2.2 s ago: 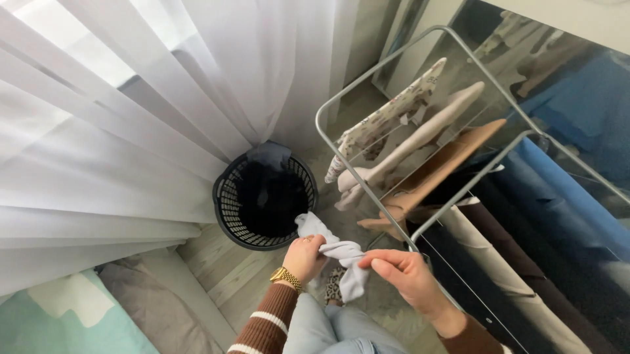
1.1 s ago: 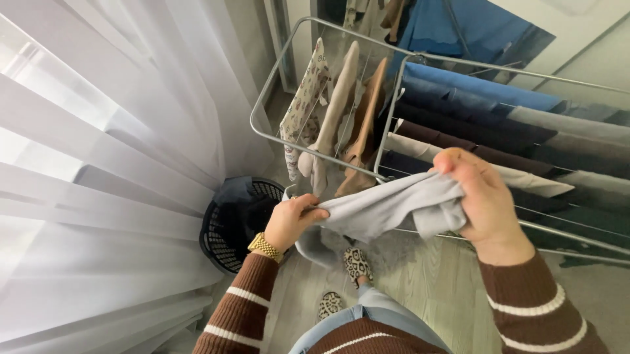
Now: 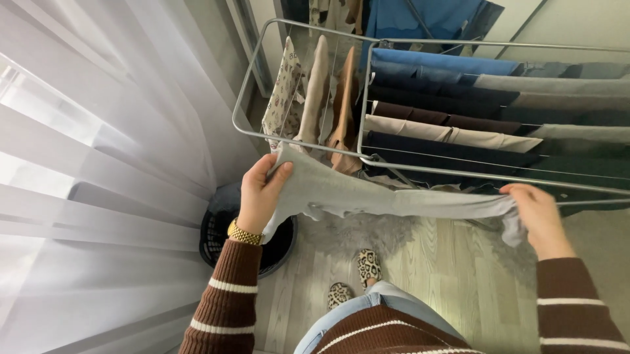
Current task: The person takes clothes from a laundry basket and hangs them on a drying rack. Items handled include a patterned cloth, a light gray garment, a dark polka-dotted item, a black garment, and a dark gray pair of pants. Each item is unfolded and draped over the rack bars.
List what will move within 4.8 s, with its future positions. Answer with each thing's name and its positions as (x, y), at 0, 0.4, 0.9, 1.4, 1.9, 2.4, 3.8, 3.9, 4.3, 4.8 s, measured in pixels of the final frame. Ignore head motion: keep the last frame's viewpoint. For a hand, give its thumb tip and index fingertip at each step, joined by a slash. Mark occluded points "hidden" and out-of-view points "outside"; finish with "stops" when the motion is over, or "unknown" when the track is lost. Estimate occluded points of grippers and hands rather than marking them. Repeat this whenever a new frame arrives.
light gray long-sleeved top: (335, 192) (321, 213) (321, 218) (336, 207) (345, 186) (371, 183) (369, 129) (383, 114) (439, 51) outside
left hand: (289, 166)/(290, 164) (333, 168)/(334, 159) (327, 177)/(323, 166) (327, 183)/(317, 184) (301, 200)/(296, 196) (276, 209)/(272, 205) (281, 157)/(285, 146) (294, 152)/(301, 139) (373, 107)/(375, 91) (399, 65)/(402, 51)
right hand: (511, 191)/(502, 191) (379, 197)/(379, 178) (325, 169)/(322, 168) (338, 154)/(336, 168) (390, 132)/(388, 145) (443, 126)/(442, 131) (476, 101)/(464, 101) (485, 85)/(477, 82) (526, 8)/(520, 5) outside

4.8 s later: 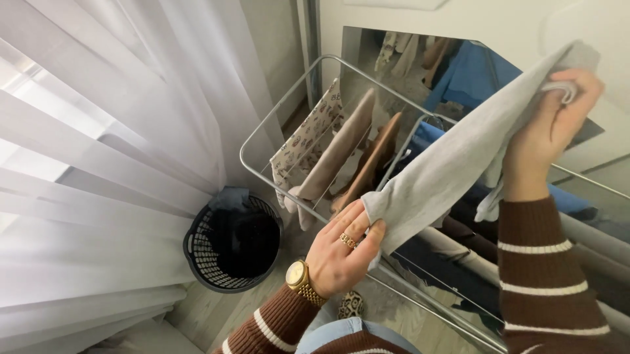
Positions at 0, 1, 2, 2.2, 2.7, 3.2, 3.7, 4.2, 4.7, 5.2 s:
light gray long-sleeved top: (458, 157) (278, 114) (288, 124) (287, 128) (298, 137) (295, 131) (290, 122) (289, 130) (280, 129) (282, 118)
left hand: (377, 228)/(381, 221) (233, 139)/(232, 134) (262, 156)/(262, 151) (266, 156)/(258, 151) (241, 191)/(237, 181) (267, 208)/(267, 210) (275, 151)/(267, 141) (285, 155)/(270, 153) (277, 151)/(273, 165) (252, 154)/(249, 161)
right hand: (564, 89)/(554, 81) (303, 64)/(300, 56) (321, 82)/(322, 88) (311, 92)/(314, 88) (362, 104)/(369, 97) (365, 111)/(372, 111) (307, 121)/(304, 113) (302, 129)/(307, 123) (300, 126)/(308, 126) (309, 91)/(316, 86)

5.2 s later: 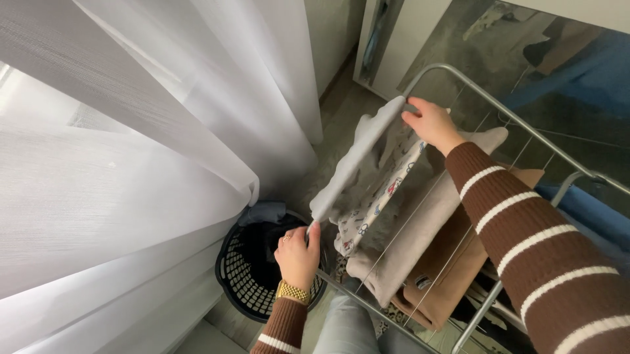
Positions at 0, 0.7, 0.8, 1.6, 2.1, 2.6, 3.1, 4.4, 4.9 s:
light gray long-sleeved top: (354, 159) (347, 154) (341, 154) (351, 161) (356, 162) (339, 159) stops
left hand: (317, 227)/(309, 229) (292, 205)/(292, 202) (288, 204)/(290, 201) (314, 220)/(309, 216) (302, 229)/(301, 221) (309, 276)/(308, 266) outside/(338, 353) unknown
right hand: (400, 118)/(407, 103) (406, 89)/(409, 83) (398, 89)/(398, 81) (408, 108)/(410, 104) (407, 108)/(405, 96) (434, 173)/(427, 162) (476, 298)/(469, 284) (293, 254)/(292, 250) (287, 254)/(292, 238)

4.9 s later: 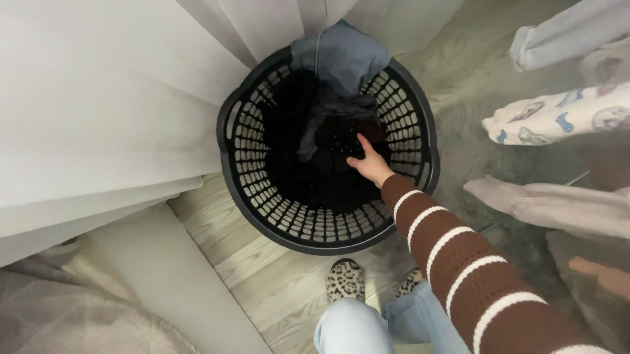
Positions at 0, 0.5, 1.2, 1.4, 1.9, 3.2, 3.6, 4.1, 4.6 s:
black polka-dotted sock: (349, 138) (352, 131) hidden hidden hidden hidden outside outside outside

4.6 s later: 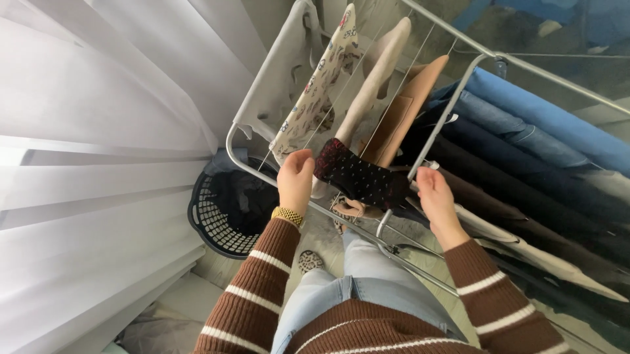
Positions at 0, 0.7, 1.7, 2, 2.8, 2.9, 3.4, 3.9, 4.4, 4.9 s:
black polka-dotted sock: (362, 179) (360, 173) (354, 172) (352, 172) (351, 170) (344, 173) stops
black plastic laundry basket: (236, 208) (236, 208) (236, 208) (236, 208) (236, 208) (236, 208) (236, 208) (236, 208) (236, 208) (255, 213)
left hand: (314, 159)/(310, 151) (328, 135)/(342, 158) (341, 146)/(348, 162) (344, 149)/(347, 168) (329, 165)/(339, 169) (318, 174)/(330, 172) (268, 255)/(274, 246) (241, 290)/(248, 284) (274, 290)/(279, 286) (284, 283)/(290, 279)
right hand: (419, 168)/(419, 170) (408, 167)/(374, 177) (378, 153)/(348, 155) (373, 158)/(347, 159) (371, 166)/(356, 169) (368, 174)/(364, 174) (306, 229)/(311, 220) (278, 238)/(281, 229) (290, 246)/(282, 231) (285, 252)/(299, 246)

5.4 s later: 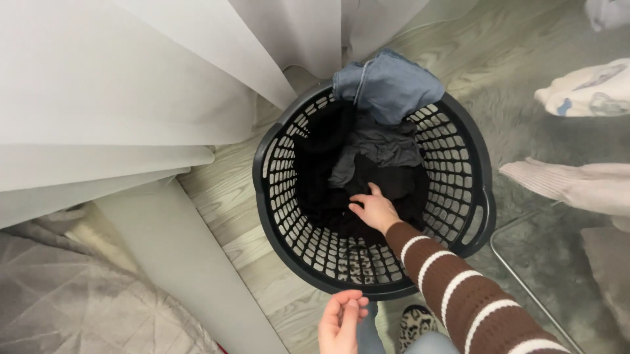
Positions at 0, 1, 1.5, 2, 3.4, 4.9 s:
left hand: (353, 301)/(360, 295) outside unknown
right hand: (353, 203)/(355, 197) outside/(418, 302) unknown

